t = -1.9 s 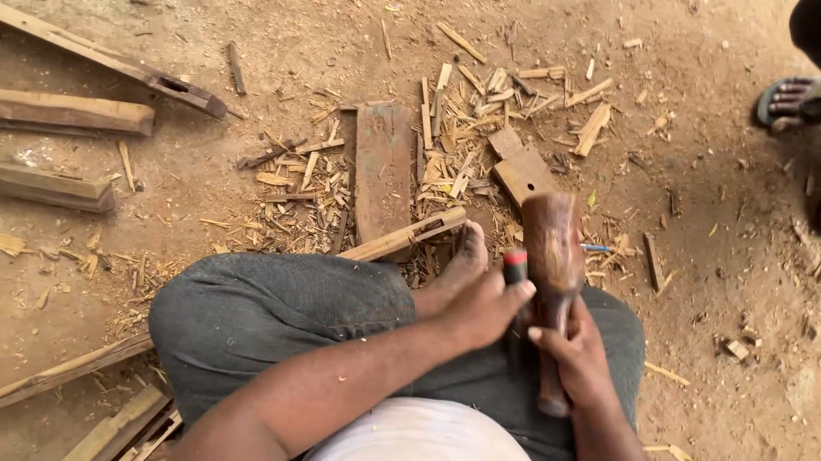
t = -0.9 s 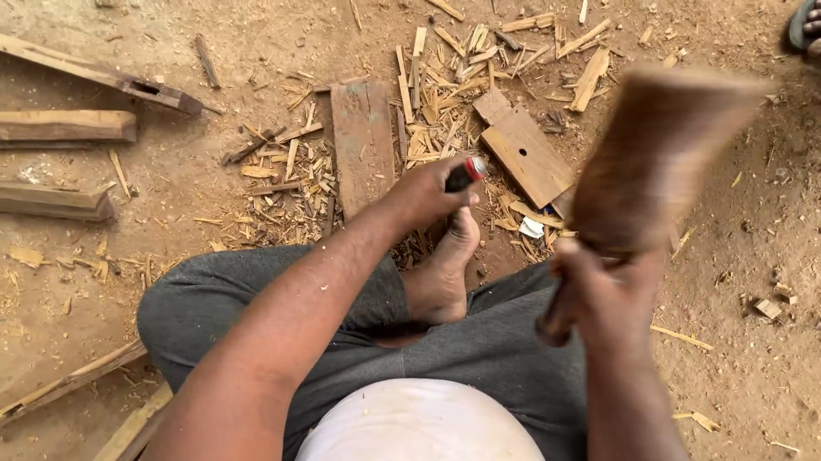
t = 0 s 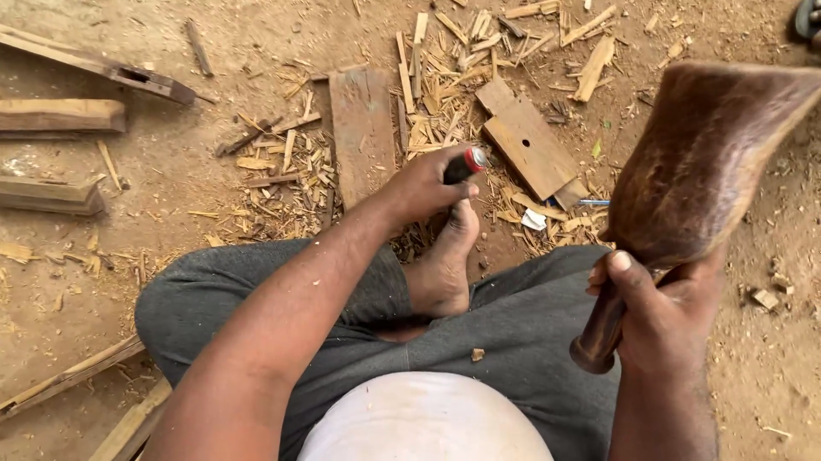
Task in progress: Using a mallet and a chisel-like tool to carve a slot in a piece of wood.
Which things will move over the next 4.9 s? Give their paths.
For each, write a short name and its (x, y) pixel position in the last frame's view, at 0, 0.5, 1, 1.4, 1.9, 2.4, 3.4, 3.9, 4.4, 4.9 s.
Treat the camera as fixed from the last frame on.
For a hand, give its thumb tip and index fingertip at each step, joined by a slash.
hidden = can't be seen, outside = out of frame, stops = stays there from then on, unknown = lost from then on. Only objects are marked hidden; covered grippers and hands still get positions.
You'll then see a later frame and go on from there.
wooden mallet: (686, 192) (535, 209) (544, 204) (606, 257) (570, 249) (594, 308) (632, 352) (631, 357) (618, 353) (622, 354)
chisel with black and red handle: (462, 166) (460, 174) (462, 176) (414, 151) (490, 257) (548, 337) (587, 372) (586, 378) (573, 372) (573, 375)
long slotted wooden beam: (109, 356) (109, 356) (109, 356) (109, 356) (109, 356) (109, 356) hidden hidden (116, 351) (115, 392)
left hand: (481, 194)/(481, 152) (482, 195)/(477, 169) (480, 198)/(469, 174) (436, 179)/(429, 153) (500, 281)/(505, 258) (128, 314)/(95, 316) unknown
right hand: (620, 251)/(676, 205) (517, 264)/(569, 187) (522, 257)/(577, 182) (575, 308)/(613, 267) (530, 303)/(520, 264) (594, 379)/(616, 322) (623, 411)/(627, 371) (622, 419)/(627, 376) (606, 412)/(616, 371) (604, 410)/(622, 371)

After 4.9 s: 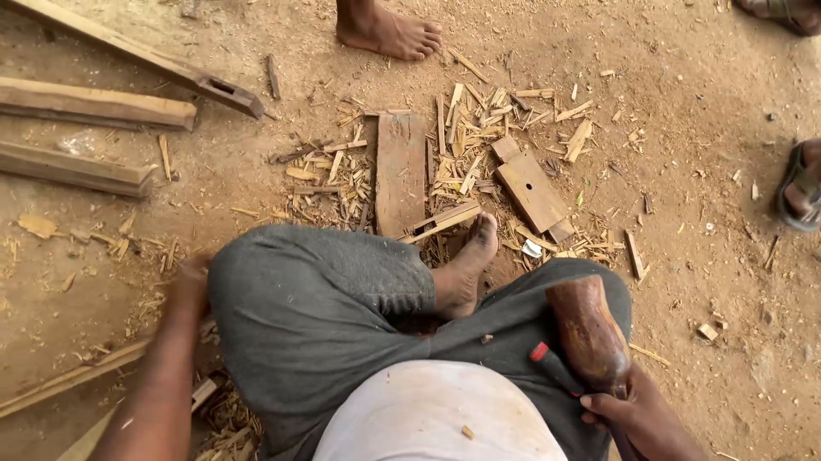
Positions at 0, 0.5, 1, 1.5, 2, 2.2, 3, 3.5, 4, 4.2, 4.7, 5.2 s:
wooden mallet: (594, 346) (583, 249) (618, 263) (548, 210) (569, 196) (537, 219) (586, 193) (607, 187) (554, 224) (531, 251) (642, 248) (513, 230)
chisel with black and red handle: (555, 368) (493, 178) (467, 200) (464, 198) (464, 200) (462, 206) (458, 206) (454, 206) (455, 210) (445, 209) (463, 199) (449, 207)
long slotted wooden beam: (128, 355) (166, 294) stops
left hand: (222, 259)/(210, 254) (509, 200)/(501, 176) (473, 215)/(477, 197) (474, 217)/(475, 203) (469, 220)/(477, 199) (469, 223)/(473, 206) (461, 228)/(468, 205) (460, 229)/(468, 210) (460, 230)/(470, 210) (452, 228)/(459, 214) (467, 219)/(470, 203) (458, 227)/(465, 208)
right hand: (584, 391)/(593, 364) (537, 300)/(557, 268) (574, 304)/(593, 283) (525, 246)/(552, 231) (529, 237)/(561, 213) (520, 250)/(548, 231) (541, 235)/(565, 216) (556, 230)/(578, 219) (512, 255)/(544, 245) (521, 280)/(543, 261) (604, 288)/(627, 272) (493, 267)/(521, 233)

